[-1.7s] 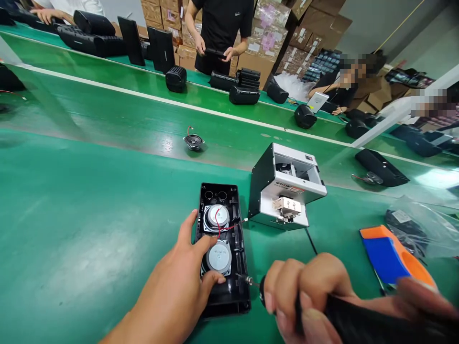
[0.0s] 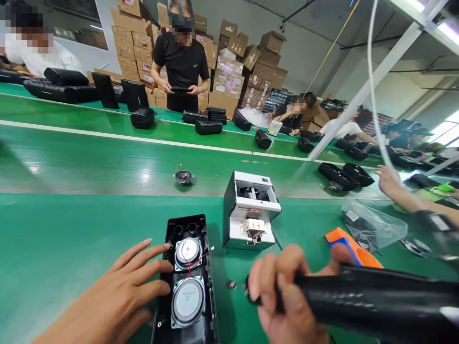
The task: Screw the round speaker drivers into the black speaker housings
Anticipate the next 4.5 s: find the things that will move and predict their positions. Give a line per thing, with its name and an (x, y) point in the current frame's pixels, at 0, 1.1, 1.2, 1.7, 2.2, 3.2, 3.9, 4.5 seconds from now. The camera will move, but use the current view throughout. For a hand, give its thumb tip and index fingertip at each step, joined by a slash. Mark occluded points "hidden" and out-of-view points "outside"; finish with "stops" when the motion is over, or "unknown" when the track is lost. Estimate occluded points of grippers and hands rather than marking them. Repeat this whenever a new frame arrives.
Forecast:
black speaker housing with two drivers: (186, 285) (175, 300) (174, 300) (174, 302) (173, 302) (178, 300) (197, 308) (199, 315)
black electric screwdriver: (362, 301) (311, 336) (308, 329) (292, 331) (294, 339) hidden (344, 215) (295, 292)
left hand: (140, 300)/(169, 302) (198, 321)/(212, 288) (195, 324)/(210, 289) (200, 314)/(211, 287) outside/(213, 292) (190, 268)/(194, 267) (175, 273)/(192, 251) (189, 332)/(195, 254)
right hand: (287, 270)/(334, 248) (268, 327)/outside (250, 317)/(259, 328) (231, 317)/(262, 292) (217, 324)/(239, 309) unknown

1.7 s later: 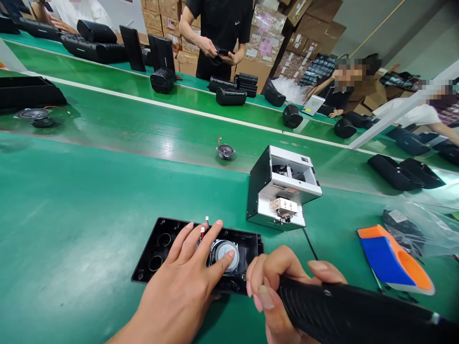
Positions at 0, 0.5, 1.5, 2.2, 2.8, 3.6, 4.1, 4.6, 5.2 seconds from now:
black speaker housing with two drivers: (199, 256) (198, 256) (203, 256) (219, 266) (221, 271) (223, 270) (225, 271) (223, 269) (227, 268)
black electric screwdriver: (351, 315) (349, 323) hidden (447, 207) (375, 280) (336, 264) hidden hidden outside
left hand: (222, 271)/(233, 252) (224, 299)/(235, 256) (214, 232)/(217, 232) (201, 233)/(215, 218) (212, 282)/(218, 221) (214, 285)/(220, 222) (215, 286)/(222, 223) (214, 279)/(222, 224) (214, 260)/(216, 218)
right hand: (267, 283)/(314, 269) (250, 285)/(283, 279) unknown

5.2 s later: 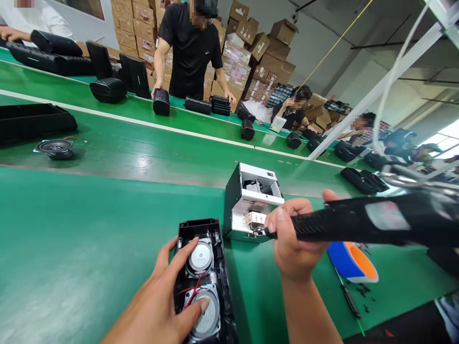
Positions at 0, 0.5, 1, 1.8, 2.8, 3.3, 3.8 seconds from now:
black speaker housing with two drivers: (204, 296) (205, 293) (204, 294) (206, 294) (201, 286) (201, 285) (205, 291)
black electric screwdriver: (369, 219) (341, 305) (317, 275) (311, 252) (385, 220) (349, 228) (316, 333)
left hand: (190, 290)/(192, 241) (191, 302)/(196, 242) (192, 303)/(197, 241) (190, 301)/(198, 244) (190, 280)/(190, 237) (189, 284)/(191, 236) (191, 291)/(194, 236)
right hand: (281, 207)/(328, 191) (294, 267)/(328, 275) (244, 261)/(279, 232) (233, 268)/(258, 236) (291, 204)/(339, 188) (277, 229)/(313, 204) (264, 328)/outside

